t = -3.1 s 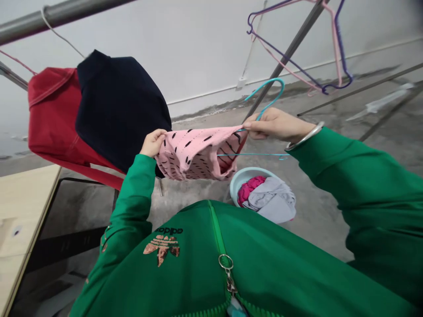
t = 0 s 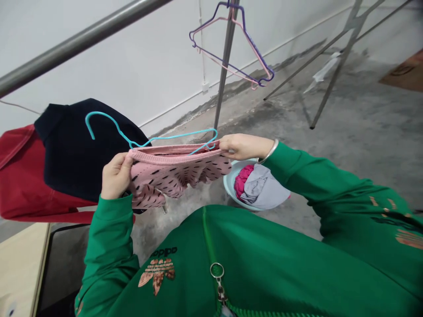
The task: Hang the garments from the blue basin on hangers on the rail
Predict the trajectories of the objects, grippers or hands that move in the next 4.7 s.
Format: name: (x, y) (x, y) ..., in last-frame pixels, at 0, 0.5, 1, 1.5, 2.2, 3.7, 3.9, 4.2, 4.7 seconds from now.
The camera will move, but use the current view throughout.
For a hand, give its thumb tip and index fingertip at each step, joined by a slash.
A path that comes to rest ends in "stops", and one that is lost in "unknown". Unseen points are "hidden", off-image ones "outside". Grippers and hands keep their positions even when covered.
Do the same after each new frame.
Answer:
pink sweater with black dashes: (175, 174) (179, 173) (184, 171) (191, 166) (179, 165) (199, 149) (185, 152) (161, 157) (138, 155)
turquoise hanger: hidden (149, 149) (167, 153) (176, 135) (144, 132) (178, 101) (152, 97) (100, 89) (96, 100)
right hand: (223, 153)/(226, 156) (219, 150)/(209, 130) (198, 149)/(197, 150) (204, 128)/(206, 133) (219, 138)/(212, 128) (216, 118)/(220, 120) unknown

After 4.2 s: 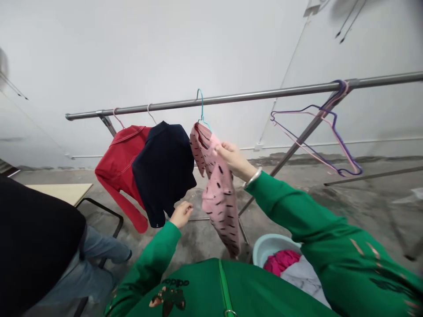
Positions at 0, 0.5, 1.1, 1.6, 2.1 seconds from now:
pink sweater with black dashes: (217, 185) (193, 173) (202, 165) stops
turquoise hanger: (202, 120) (190, 124) (190, 113) hidden hidden
light gray garment: (305, 280) (305, 280) (305, 280) (330, 290) (347, 284)
left hand: (191, 209)/(193, 210) (188, 220)/(191, 221) (207, 240)/(208, 244) (234, 257)/(232, 263) (255, 258)/(253, 264)
right hand: (213, 145)/(217, 151) (194, 149)/(197, 154) (230, 200)/(230, 202) (310, 304)/(315, 308) (344, 292)/(340, 293)

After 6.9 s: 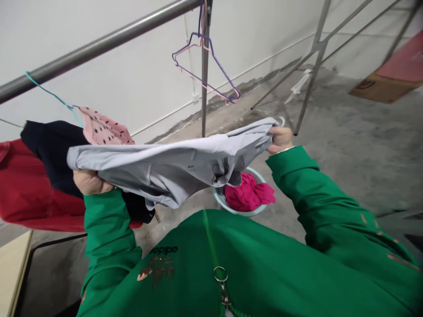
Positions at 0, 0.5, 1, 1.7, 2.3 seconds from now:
light gray garment: (178, 166) (190, 162) (189, 159) (180, 190) (184, 184)
purple hanger: (205, 69) (205, 69) (205, 69) (205, 69) (198, 56)
left hand: (93, 153)/(89, 158) (111, 159)/(113, 162) (126, 164)/(125, 159) (156, 172)/(156, 173) (160, 165)/(162, 165)
right hand: (263, 130)/(263, 124) (250, 113)/(253, 112) (244, 108)/(247, 104) (221, 89)/(229, 86) (217, 58)/(219, 62)

